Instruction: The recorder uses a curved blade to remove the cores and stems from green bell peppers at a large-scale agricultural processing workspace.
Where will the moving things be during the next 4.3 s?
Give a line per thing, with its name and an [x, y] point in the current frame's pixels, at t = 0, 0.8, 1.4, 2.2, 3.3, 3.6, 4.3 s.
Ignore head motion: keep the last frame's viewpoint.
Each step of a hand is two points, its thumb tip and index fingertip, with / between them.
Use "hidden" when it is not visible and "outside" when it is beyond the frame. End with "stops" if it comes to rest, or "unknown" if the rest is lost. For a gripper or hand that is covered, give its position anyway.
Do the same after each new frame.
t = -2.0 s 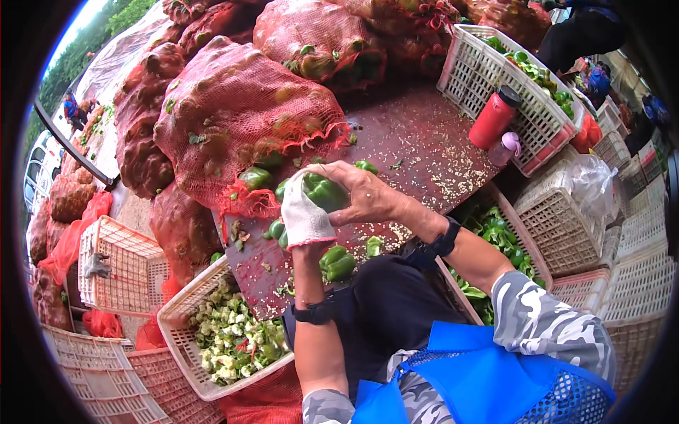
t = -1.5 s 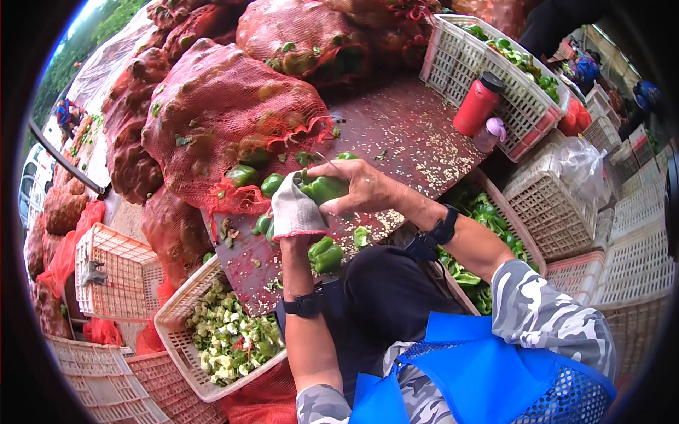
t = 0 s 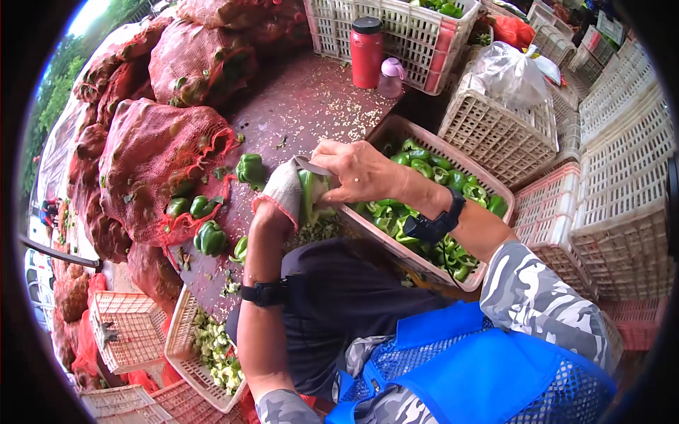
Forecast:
curved knife: [315, 169] [308, 162] [424, 108] [352, 161] [263, 180] [277, 166] [226, 205]
green bell pepper: [311, 194] [326, 189] [380, 181] hidden hidden hidden hidden
green bell pepper: [241, 250] [241, 250] [241, 250] [241, 250] [256, 213] [248, 189] [216, 226]
left hand: [327, 204]/[320, 186] [306, 164]/[321, 163] [375, 165]/[372, 167] [216, 229]/[220, 220] [255, 208]/[248, 197] [220, 191]/[229, 178] [182, 223]/[193, 207]
right hand: [325, 199]/[312, 167] [329, 188]/[324, 167] [393, 139]/[399, 129] [326, 177]/[319, 177] [252, 202]/[253, 206] [254, 203]/[246, 173] [233, 222]/[243, 221]

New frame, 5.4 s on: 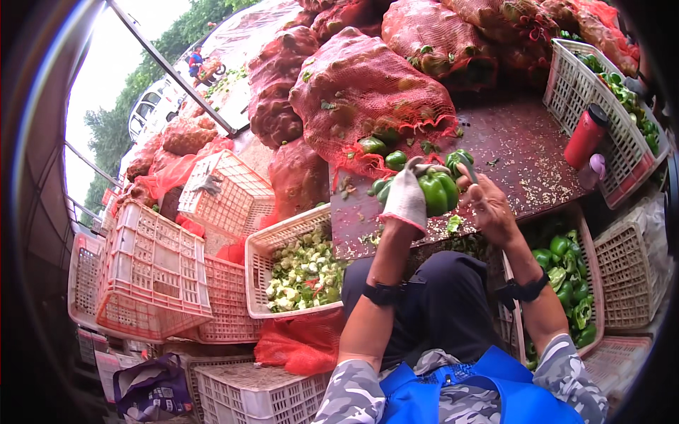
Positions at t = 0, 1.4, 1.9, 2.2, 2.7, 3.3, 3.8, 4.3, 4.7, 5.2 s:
curved knife: [469, 175] [474, 174] [438, 183] [429, 189] [438, 202] [456, 178] [468, 161] hidden hidden hidden
green bell pepper: [437, 192] [435, 205] [431, 207] [436, 209] [442, 215] [444, 205] [415, 208] [445, 205] [537, 228] hidden
left hand: [412, 163]/[430, 160] [389, 177]/[402, 173] [423, 203]/[412, 177] [419, 203]/[417, 185] [431, 219]/[429, 210] [436, 195]/[430, 183] [391, 188]/[417, 186] [437, 199]/[442, 180] [392, 165]/[404, 163] [369, 171]/[385, 170]
right hand: [466, 190]/[455, 190] [457, 203]/[450, 188] [439, 212]/[432, 183] [435, 218]/[435, 190] [437, 223]/[440, 205] [448, 197]/[452, 190] [467, 185]/[469, 165] [444, 210]/[439, 203] [545, 232]/[542, 216] [507, 200]/[520, 177]

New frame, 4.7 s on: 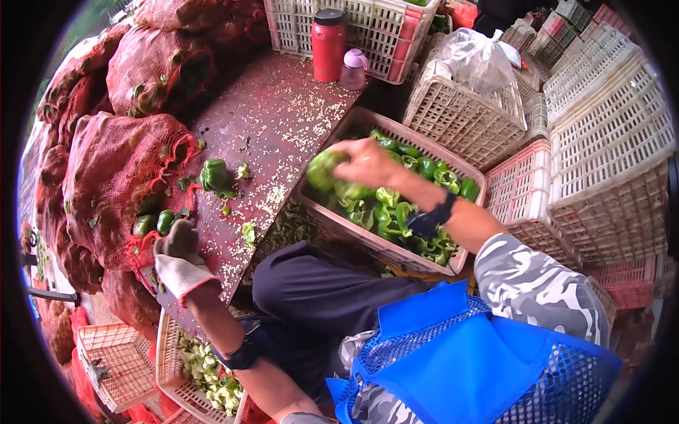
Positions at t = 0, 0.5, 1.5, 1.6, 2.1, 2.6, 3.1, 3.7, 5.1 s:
curved knife: hidden hidden [184, 202] [184, 193] [178, 200] [172, 236] [190, 240] [219, 234] [180, 213]
green bell pepper: [215, 175] [215, 175] [213, 221] [212, 214] [205, 224] [181, 244] [198, 232] [182, 234] [199, 245]
left hand: [160, 240]/[169, 226] [153, 258]/[163, 246] [206, 224]/[196, 210] [210, 218]/[199, 202] [200, 230]/[185, 217] [163, 249]/[158, 239] [178, 246]/[169, 233] [151, 258]/[152, 239] [160, 261]/[163, 247]
right hand: [337, 169]/[324, 157] [277, 175]/[275, 143] [206, 242]/[184, 223] [205, 238]/[185, 218] [188, 241]/[173, 226] [178, 247]/[194, 245] [196, 253]/[216, 251] [225, 242]/[241, 237] [190, 249]/[176, 238]

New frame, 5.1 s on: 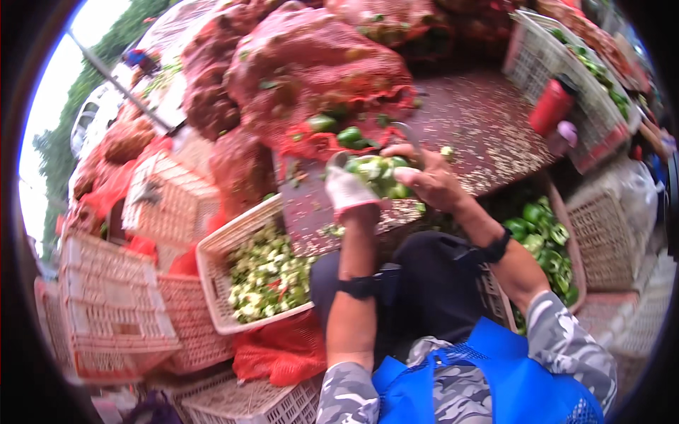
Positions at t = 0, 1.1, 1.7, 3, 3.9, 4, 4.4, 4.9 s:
curved knife: [413, 142] [384, 155] [419, 154] hidden [554, 211] [544, 205] [491, 177] [391, 138]
green bell pepper: [382, 175] [394, 169] [397, 181] [366, 186] hidden hidden hidden hidden
green bell pepper: [346, 173] [346, 173] [346, 173] [346, 173] [346, 173] [346, 173] [341, 172] [367, 164]
left hand: [338, 159]/[346, 150] [392, 173]/[383, 158] [378, 163]/[367, 148] [332, 158]/[361, 154] [284, 164]/[309, 160] [267, 175]/[293, 173] [267, 175]/[288, 166] [299, 160]/[327, 162]
right hand: [399, 175]/[387, 156] [397, 178]/[392, 163] [400, 170]/[399, 166] [382, 185]/[379, 172] [540, 231]/[548, 223] [490, 200]/[496, 185] [351, 190]/[342, 160] [381, 187]/[364, 150]

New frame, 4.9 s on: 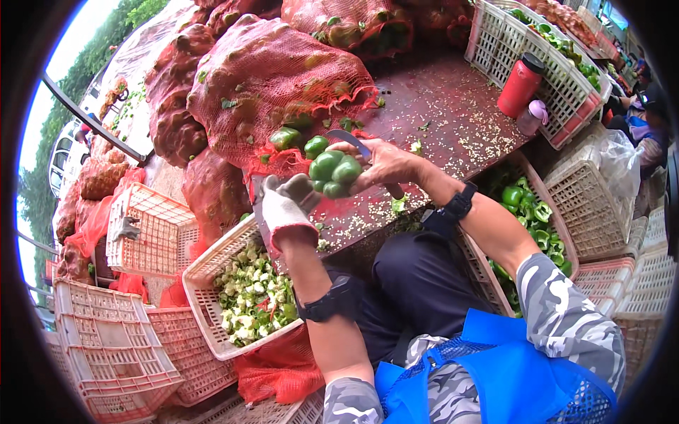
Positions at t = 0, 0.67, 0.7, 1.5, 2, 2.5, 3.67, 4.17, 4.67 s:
curved knife: [355, 143] [366, 150] [368, 149] [333, 177] [348, 173] [359, 171] [368, 143] [373, 143] [381, 140]
green bell pepper: [334, 173] [332, 175] [333, 176] [324, 183] [345, 176] [347, 167] [362, 156] [368, 165] [351, 177]
left hand: [267, 178]/[296, 176] [306, 169]/[316, 157] [310, 169]/[316, 156] [316, 180]/[313, 165] [319, 173]/[318, 159] [323, 168]/[322, 151] [357, 170]/[342, 149] [361, 173]/[352, 155] [356, 181]/[336, 162]
right hand: [352, 195]/[330, 159] [356, 197]/[342, 152] [356, 195]/[342, 151] [347, 197]/[342, 190] [349, 187]/[371, 193] [350, 202]/[376, 187] [359, 174]/[351, 144] [363, 178]/[355, 159] [367, 173]/[355, 162]

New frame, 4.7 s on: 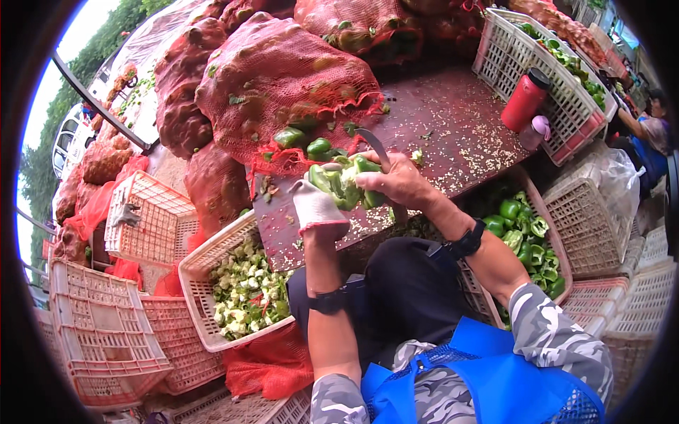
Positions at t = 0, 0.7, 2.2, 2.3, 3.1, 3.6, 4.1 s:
curved knife: [378, 147] [398, 146] [356, 159] [357, 159] [337, 163] [341, 164] [354, 157]
green bell pepper: [348, 182] [361, 177] [344, 192] [345, 191] [337, 182] [337, 181] [342, 189]
left hand: [353, 186]/[334, 167] [331, 170]/[329, 177] [339, 171]/[345, 164] [343, 172]/[346, 165] [345, 175]/[344, 170] [343, 175]/[346, 172] [327, 167]/[345, 161]
right hand: [362, 180]/[352, 167] [385, 175]/[379, 154] [359, 189]/[357, 172] [360, 189]/[359, 172] [349, 184]/[352, 175] [350, 181]/[355, 171] [357, 185]/[356, 174]

